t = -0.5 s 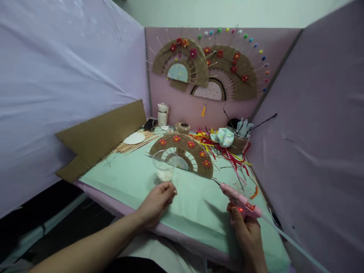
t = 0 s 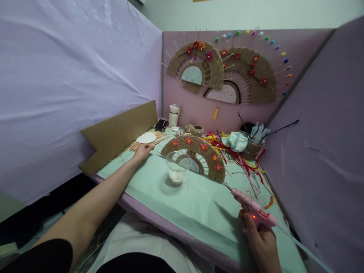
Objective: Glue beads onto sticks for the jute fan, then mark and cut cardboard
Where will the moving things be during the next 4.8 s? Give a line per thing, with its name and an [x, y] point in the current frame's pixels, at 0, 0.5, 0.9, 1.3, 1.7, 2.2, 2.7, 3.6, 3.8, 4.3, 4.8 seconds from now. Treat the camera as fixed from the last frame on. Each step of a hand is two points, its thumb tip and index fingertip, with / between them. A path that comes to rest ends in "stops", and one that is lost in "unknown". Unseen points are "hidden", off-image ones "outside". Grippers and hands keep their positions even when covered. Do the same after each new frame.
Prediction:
left hand: [156, 145]/[153, 150] [160, 148]/[155, 152] [160, 148]/[155, 153] [159, 149]/[156, 152] [159, 149]/[156, 152] [153, 148]/[155, 150] [153, 152]/[156, 151] [153, 152]/[156, 151] [153, 152]/[156, 152] [144, 158]/[144, 156] [206, 206]/[208, 190]

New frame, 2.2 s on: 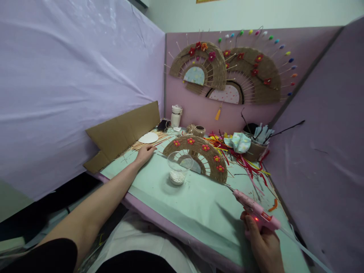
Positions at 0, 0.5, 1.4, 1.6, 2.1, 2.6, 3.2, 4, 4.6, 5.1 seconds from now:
left hand: [155, 147]/[157, 150] [155, 151]/[158, 151] [155, 151]/[158, 151] [155, 152]/[158, 151] [146, 157]/[146, 155] [207, 207]/[210, 190] [217, 182]/[221, 182] [221, 183]/[222, 180] stops

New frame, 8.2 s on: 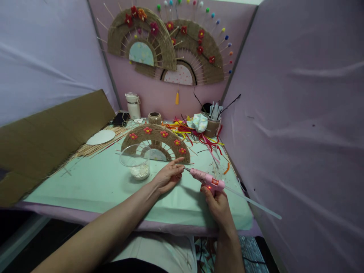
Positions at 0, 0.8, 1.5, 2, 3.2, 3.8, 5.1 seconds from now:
pink hot glue gun: [209, 180] [209, 180] [209, 181] [209, 181] [204, 191] stops
left hand: [184, 168]/[183, 157] [184, 168]/[183, 158] [184, 168]/[183, 158] [183, 167]/[182, 158] [206, 150]/[221, 154] [200, 153]/[211, 156] unknown
right hand: [203, 186]/[200, 189] [203, 186]/[200, 189] [203, 185]/[201, 191] [203, 185]/[200, 189] [202, 196]/[200, 193] stops

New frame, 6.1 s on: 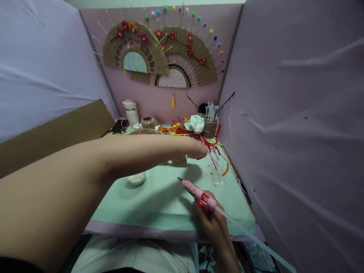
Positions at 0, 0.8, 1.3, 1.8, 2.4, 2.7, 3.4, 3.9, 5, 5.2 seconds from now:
left hand: [203, 154]/[203, 152] [182, 157]/[188, 149] [201, 152]/[202, 150] unknown

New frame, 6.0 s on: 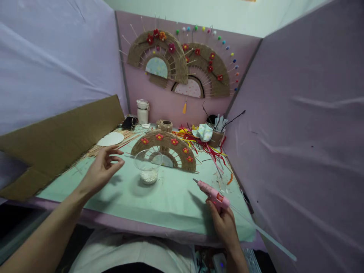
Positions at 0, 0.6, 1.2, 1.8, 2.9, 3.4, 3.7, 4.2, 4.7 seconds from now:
pink hot glue gun: [215, 196] [228, 183] [225, 189] [227, 193] stops
clear plastic tub of white beads: [148, 168] [147, 167] [142, 168] hidden [156, 106] [173, 121] [172, 122] [168, 118] [168, 118]
left hand: [124, 158]/[120, 146] [147, 181]/[131, 150] [145, 176]/[125, 148] unknown
right hand: [209, 200]/[205, 196] [226, 188]/[229, 185] [217, 188]/[225, 177] [135, 194]/[137, 179] unknown

